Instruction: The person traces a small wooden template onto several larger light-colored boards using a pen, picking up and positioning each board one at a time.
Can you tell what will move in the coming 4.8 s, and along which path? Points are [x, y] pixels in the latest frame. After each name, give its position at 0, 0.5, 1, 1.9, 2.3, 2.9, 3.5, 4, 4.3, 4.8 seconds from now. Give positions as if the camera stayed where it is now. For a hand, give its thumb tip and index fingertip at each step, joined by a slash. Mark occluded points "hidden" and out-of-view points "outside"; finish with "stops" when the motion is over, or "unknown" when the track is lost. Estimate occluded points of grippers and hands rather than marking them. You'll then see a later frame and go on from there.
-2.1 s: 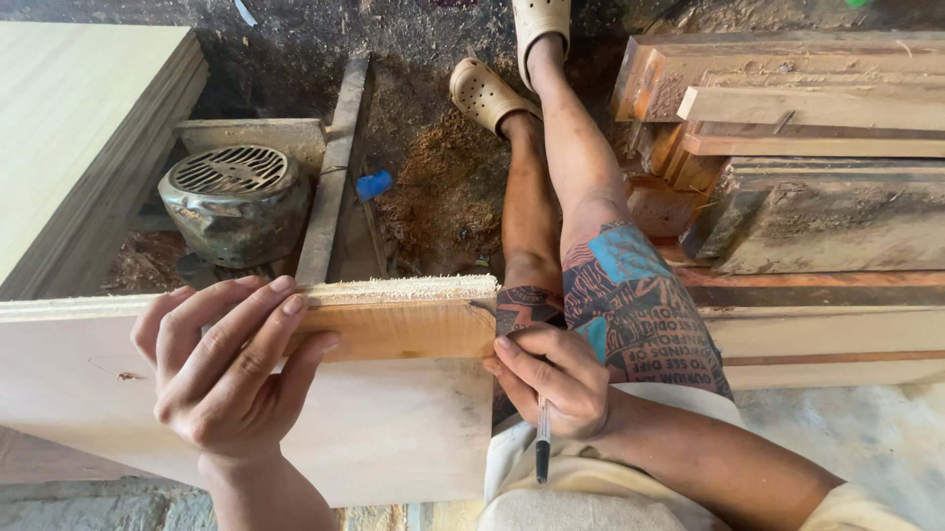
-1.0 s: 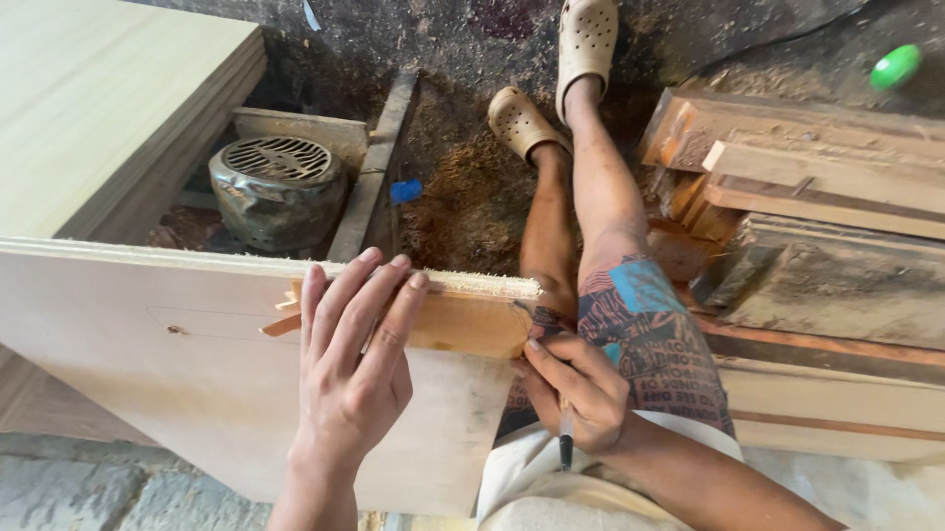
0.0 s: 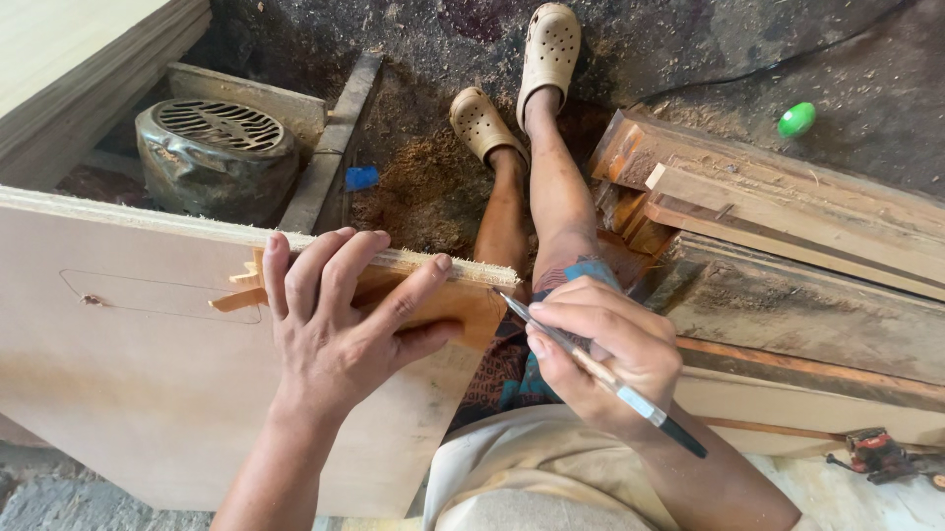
small orange wooden template: [376, 295] [376, 290] [371, 291] [370, 295] [370, 288] [323, 338] [284, 394] outside outside outside
pen with black cap: [598, 372] [599, 357] [596, 355] [619, 376] [591, 366] [657, 407] [218, 202] outside outside outside
left hand: [465, 323]/[442, 261] [461, 318]/[438, 261] [461, 320]/[436, 261] [459, 319]/[436, 263] [460, 319]/[433, 262] [407, 344]/[361, 311] [252, 331]/[296, 264] outside outside outside
right hand: [540, 328]/[542, 307] [534, 315]/[532, 297] [528, 312]/[525, 288] [548, 337]/[544, 322] [525, 320]/[524, 295] [595, 371]/[575, 352] [223, 299]/[187, 281] outside outside outside

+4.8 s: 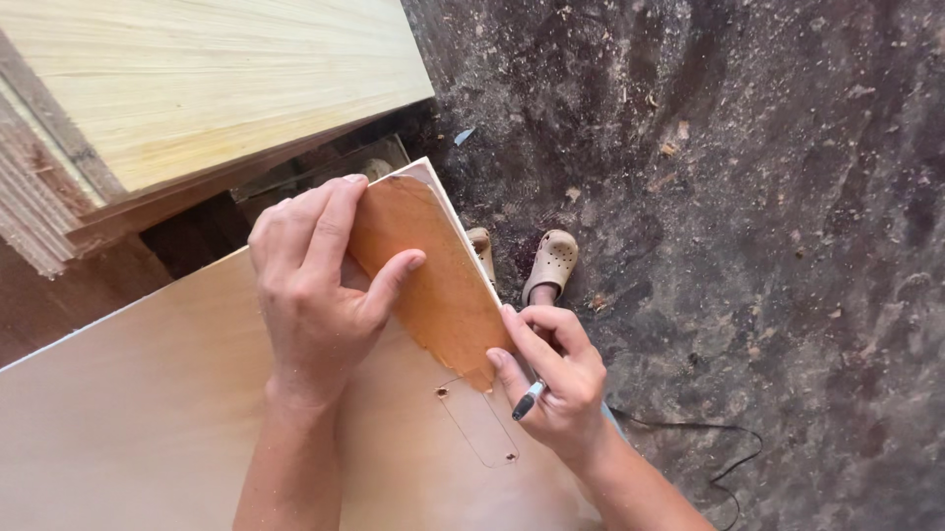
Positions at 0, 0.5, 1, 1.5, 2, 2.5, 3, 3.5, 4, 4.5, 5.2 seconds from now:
pen with black cap: [532, 395] [529, 403] [529, 402] [565, 409] [561, 410] [577, 395] [499, 112] [485, 121] [521, 138] [486, 134] [531, 134]
left hand: [423, 253]/[357, 184] [427, 253]/[359, 183] [424, 254]/[361, 183] [427, 252]/[362, 190] [421, 251]/[361, 186] [478, 285]/[359, 181] stops
right hand: [497, 350]/[508, 310] [498, 348]/[507, 313] [501, 349]/[504, 314] [515, 352]/[514, 331] [514, 352]/[514, 334] [543, 340]/[524, 317] [426, 158]/[424, 151] [410, 157]/[414, 150] [439, 153]/[440, 147] [414, 155]/[417, 150] [461, 166]/[463, 167]

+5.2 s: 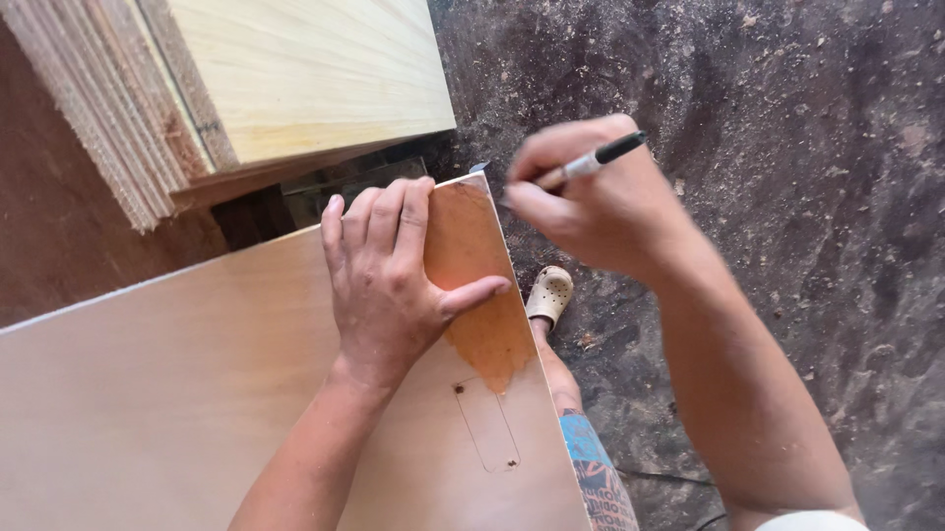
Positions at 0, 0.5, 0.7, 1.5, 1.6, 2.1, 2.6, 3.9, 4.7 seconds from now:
small orange wooden template: [472, 277] [467, 441] outside outside outside outside outside outside outside
pen with black cap: [579, 165] [639, 434] outside outside outside outside outside outside outside
left hand: [510, 288]/[420, 184] [391, 393]/[366, 380] [355, 492]/[353, 478] outside outside outside outside outside outside
right hand: [516, 185]/[515, 186] [582, 443]/[565, 367] outside/[459, 525] outside outside outside outside outside outside

